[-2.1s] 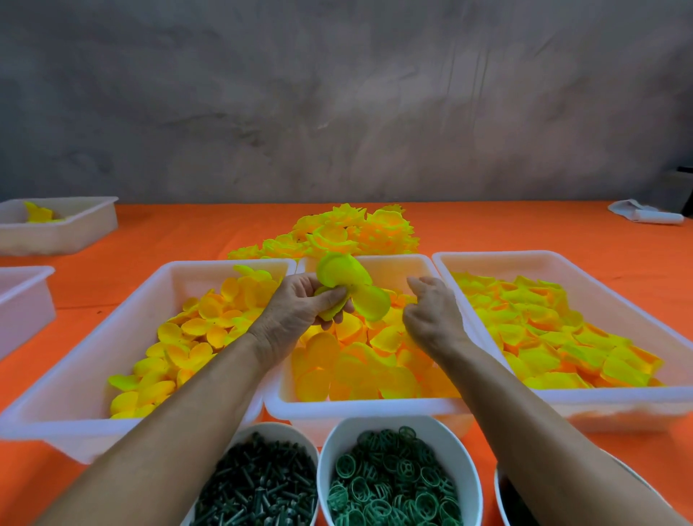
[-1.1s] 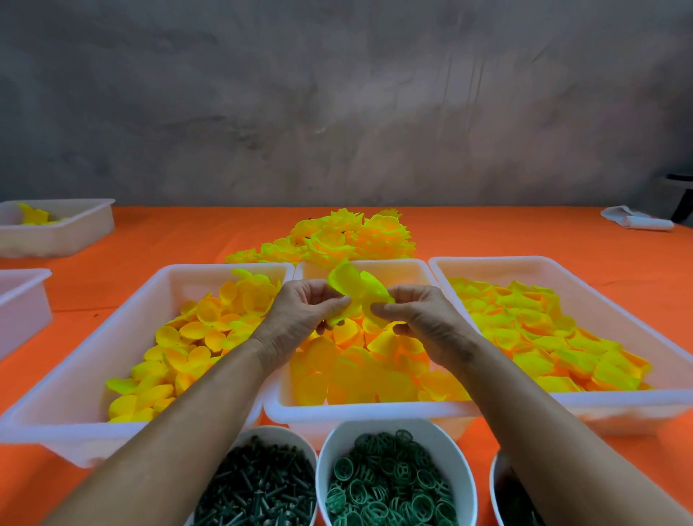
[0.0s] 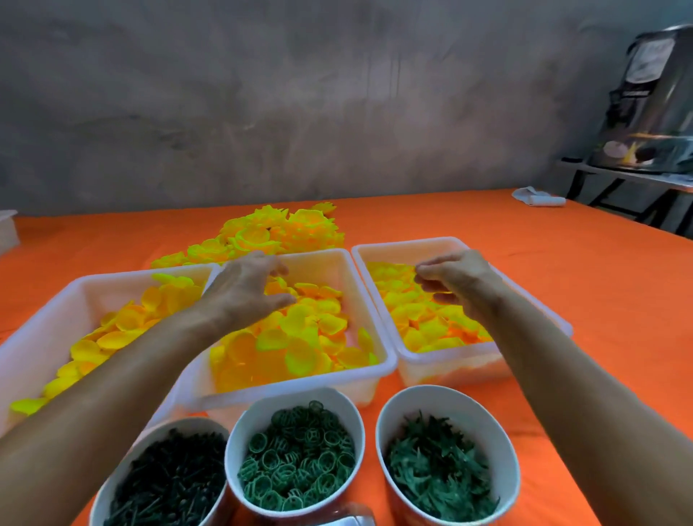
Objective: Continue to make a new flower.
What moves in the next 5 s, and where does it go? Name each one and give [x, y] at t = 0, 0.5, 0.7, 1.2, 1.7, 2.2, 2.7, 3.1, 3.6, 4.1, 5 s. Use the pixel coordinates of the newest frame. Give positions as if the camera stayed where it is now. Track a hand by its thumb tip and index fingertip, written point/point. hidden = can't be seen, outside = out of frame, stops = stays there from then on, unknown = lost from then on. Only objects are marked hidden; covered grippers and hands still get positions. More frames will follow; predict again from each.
yellow four-lobed fabric petal piece: hidden hidden hidden hidden hidden [433, 283] [370, 273] [359, 274] [374, 278] [355, 272] [341, 262]
left hand: [294, 296]/[289, 269] [371, 280]/[370, 275] [360, 281]/[358, 281] [354, 286]/[351, 290] [354, 286]/[349, 289] [352, 285]/[347, 289] [365, 277]/[360, 280] [352, 274]/[347, 280] [367, 281]/[358, 263] [341, 261]/[336, 271] [343, 266]/[340, 254]
right hand: [414, 272]/[414, 271] [428, 292]/[432, 290] [413, 304]/[433, 311] [429, 298]/[429, 292] [412, 307]/[422, 296] [426, 276]/[425, 277] [361, 270]/[362, 262] [371, 279]/[370, 274] [367, 275]/[382, 280] [366, 271]/[379, 276] [417, 265]/[418, 228]

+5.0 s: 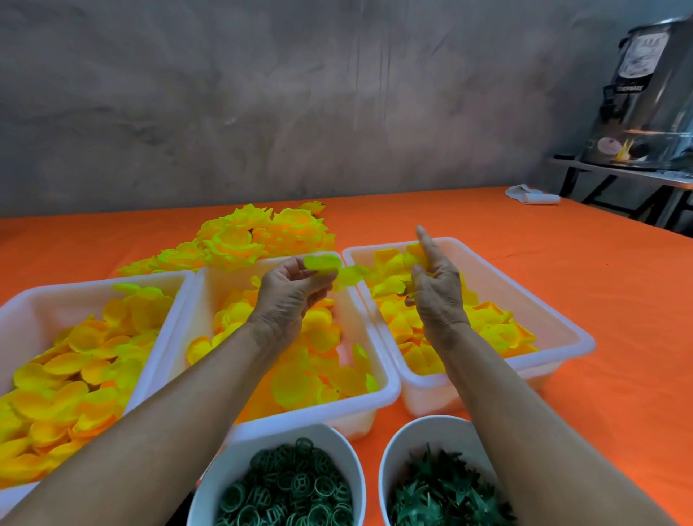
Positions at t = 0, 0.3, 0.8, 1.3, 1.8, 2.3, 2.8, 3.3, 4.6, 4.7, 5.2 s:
yellow four-lobed fabric petal piece: [401, 264] [386, 254] [378, 254] [425, 252] [418, 249] [398, 257] [350, 273] [360, 290] [363, 271] [361, 272] [329, 256]
left hand: [334, 272]/[330, 258] [330, 260]/[336, 265] [335, 266]/[343, 270] [336, 264]/[344, 275] [340, 266]/[345, 277] [359, 278]/[354, 276] [347, 268]/[331, 262] [346, 275]/[333, 269] [349, 263]/[342, 269] [344, 265]/[342, 266] [324, 264]/[315, 265]
right hand: [417, 269]/[418, 228] [364, 260]/[366, 256] [349, 282]/[355, 280] [400, 292]/[410, 277] [426, 260]/[435, 222] [402, 257]/[409, 251] [368, 272]/[360, 273] [364, 278]/[377, 289] [368, 272]/[396, 276] [373, 273]/[396, 275] [420, 263]/[424, 274]

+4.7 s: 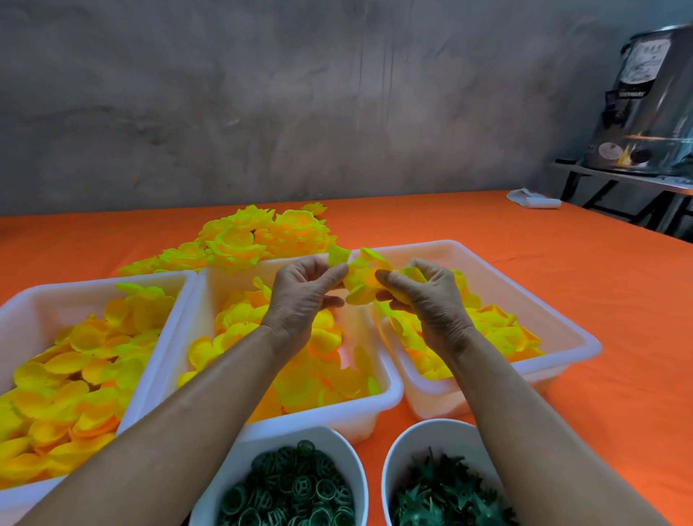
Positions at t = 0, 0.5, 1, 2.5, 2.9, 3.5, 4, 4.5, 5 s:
yellow four-lobed fabric petal piece: [364, 274] [332, 258] [345, 273] hidden hidden hidden hidden hidden hidden
yellow fabric petal piece: hidden [423, 268] [431, 254] [457, 301] hidden hidden hidden hidden hidden
bunch of yellow fabric petals: hidden hidden hidden hidden [409, 321] [451, 270] [413, 312] hidden hidden
left hand: [347, 267]/[345, 268] [326, 265]/[318, 267] [340, 269]/[327, 247] [324, 286]/[327, 270] [325, 287]/[328, 271] [326, 287]/[329, 272] [330, 285]/[330, 272] [354, 279]/[348, 271] [366, 290]/[356, 267]
right hand: [376, 275]/[399, 278] [422, 265]/[426, 277] [424, 270]/[430, 231] [440, 306]/[445, 293] [404, 354]/[419, 318] [473, 267]/[469, 267] [413, 352]/[416, 315] [391, 276]/[386, 265] [375, 290]/[370, 281]

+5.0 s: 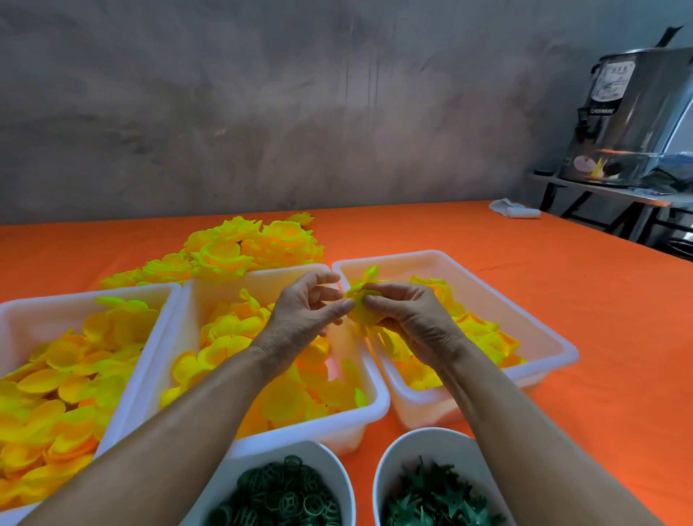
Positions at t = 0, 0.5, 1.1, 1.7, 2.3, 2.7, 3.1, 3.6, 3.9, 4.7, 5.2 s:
yellow four-lobed fabric petal piece: [364, 298] [358, 296] [366, 293] [351, 286] [361, 293] [353, 297] [355, 293] [363, 270] [372, 291] [359, 313] [358, 323]
left hand: [353, 301]/[343, 279] [350, 299]/[343, 289] [368, 318]/[357, 304] [339, 290]/[347, 294] [361, 302]/[359, 314] [336, 294]/[338, 297] [326, 284]/[327, 286] [341, 273]/[340, 270] [351, 299]/[355, 291] [348, 305]/[345, 296] [352, 311]/[346, 316]
right hand: [362, 302]/[356, 292] [356, 298]/[353, 293] [349, 305]/[374, 305] [361, 288]/[344, 296] [350, 299]/[375, 310] [361, 304]/[380, 305] [381, 295]/[374, 288] [391, 271]/[390, 266] [438, 300]/[433, 295] [389, 290]/[381, 297] [364, 320]/[381, 325]

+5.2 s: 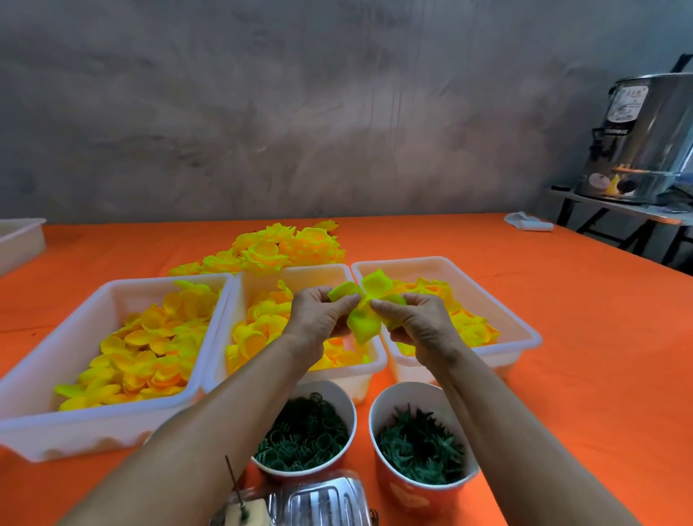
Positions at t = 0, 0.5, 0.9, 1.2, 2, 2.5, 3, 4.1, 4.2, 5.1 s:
yellow four-lobed fabric petal piece: [365, 304] [367, 315] [376, 307] [412, 307] hidden hidden hidden hidden hidden hidden
left hand: [361, 295]/[357, 298] [362, 308]/[356, 315] [361, 302]/[353, 314] [339, 294]/[343, 314] [287, 310]/[297, 332] [228, 350]/[230, 366] [191, 435]/[192, 435] [180, 443]/[192, 432] [173, 438]/[184, 430] [197, 404]/[218, 419]
right hand: [369, 302]/[381, 305] [381, 315]/[398, 320] [396, 305]/[409, 308] [426, 305]/[439, 321] [419, 324]/[414, 314] [307, 360]/[303, 356] [209, 437]/[205, 427] [200, 420]/[202, 425] [200, 406]/[198, 416] [255, 393]/[247, 387]

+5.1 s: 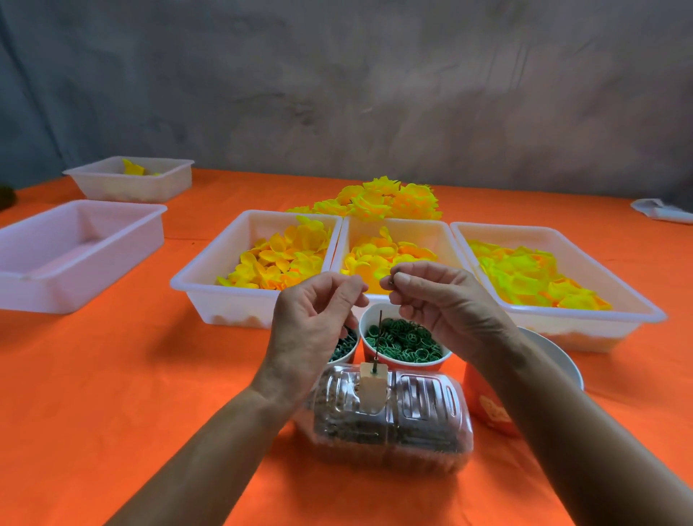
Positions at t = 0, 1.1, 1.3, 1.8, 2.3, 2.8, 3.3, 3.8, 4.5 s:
small dark green plastic stem piece: [388, 282] [388, 297] [386, 300] [385, 302] [381, 300] [382, 301] [386, 301] [380, 305] [376, 358]
left hand: [361, 275]/[368, 294] [389, 318]/[388, 308] [390, 316]/[390, 307] [390, 313]/[386, 308] [390, 312]/[384, 310] [389, 311]/[384, 309] [387, 316]/[383, 312] [386, 320]/[375, 306] [378, 325]/[379, 324]
right hand: [397, 282]/[392, 275] [390, 305]/[384, 300] [392, 308]/[384, 303] [386, 306]/[380, 305] [381, 305]/[375, 309] [380, 306]/[375, 310] [384, 306]/[376, 312] [372, 311]/[372, 317] [372, 358]/[370, 369]

